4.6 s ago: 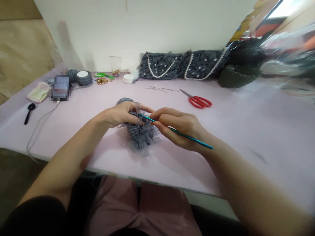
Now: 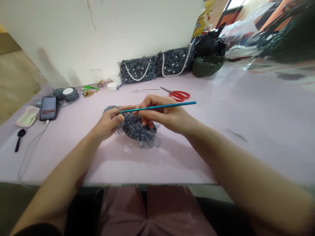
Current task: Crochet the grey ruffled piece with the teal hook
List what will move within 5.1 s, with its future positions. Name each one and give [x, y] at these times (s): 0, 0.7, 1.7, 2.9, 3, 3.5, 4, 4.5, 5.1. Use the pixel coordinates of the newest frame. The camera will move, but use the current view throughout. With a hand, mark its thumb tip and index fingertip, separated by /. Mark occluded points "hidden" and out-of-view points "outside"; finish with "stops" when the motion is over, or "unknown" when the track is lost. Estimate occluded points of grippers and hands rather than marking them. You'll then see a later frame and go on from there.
teal crochet hook: [159, 107] [165, 113] [163, 110] [159, 113] [158, 113] [160, 114] [157, 119] [159, 114] [159, 116]
grey ruffled crochet piece: [139, 128] [130, 109] [132, 114] [130, 119] [130, 121] [129, 121] [131, 126] [129, 119] [128, 122]
left hand: [122, 114]/[137, 109] [139, 126]/[135, 105] [135, 118]/[134, 110] [125, 109]/[124, 93] [126, 111]/[125, 92] [124, 119]/[127, 106] [139, 125]/[130, 98] [133, 118]/[122, 90] [129, 121]/[128, 96]
right hand: [136, 113]/[142, 113] [137, 111]/[140, 117] [139, 104]/[149, 120] [139, 105]/[141, 118] [138, 106]/[141, 120] [138, 107]/[141, 122] [135, 111]/[144, 124] [138, 104]/[143, 120] [138, 109]/[141, 123]

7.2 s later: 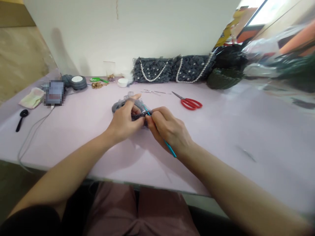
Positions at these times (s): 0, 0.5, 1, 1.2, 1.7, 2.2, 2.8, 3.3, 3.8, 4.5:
teal crochet hook: [159, 130] [169, 129] [178, 129] [180, 128] [176, 124] [178, 125] [182, 129] [177, 127] [183, 127] [173, 125]
grey ruffled crochet piece: [136, 110] [146, 131] [139, 130] [142, 134] [143, 131] [143, 131] [141, 131] [148, 134] [142, 130] [149, 134]
left hand: [142, 118]/[143, 95] [144, 120]/[146, 106] [134, 119]/[143, 107] [139, 125]/[148, 114] [142, 111]/[143, 96] [140, 115]/[144, 95] [143, 114]/[145, 97] [150, 116]/[149, 101] [143, 112]/[144, 97] [149, 122]/[148, 94]
right hand: [147, 118]/[150, 125] [151, 119]/[154, 128] [154, 120]/[145, 123] [152, 116]/[152, 129] [151, 111]/[156, 127] [153, 112]/[156, 128] [155, 117]/[153, 131] [153, 113]/[158, 126] [157, 115]/[163, 131] [149, 113]/[157, 126]

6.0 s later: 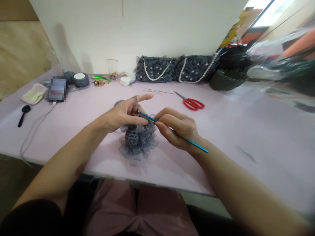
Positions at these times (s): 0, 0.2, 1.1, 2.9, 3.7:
teal crochet hook: [173, 131] [170, 132] [176, 124] [185, 115] [177, 122]
grey ruffled crochet piece: [138, 136] [136, 136] [150, 135] [153, 114] [150, 115]
left hand: [149, 124]/[153, 96] [145, 121]/[151, 101] [157, 122]/[155, 117] unknown
right hand: [156, 123]/[158, 130] [153, 123]/[159, 131] [158, 110]/[159, 125] [166, 98]/[171, 116] [158, 108]/[165, 123]

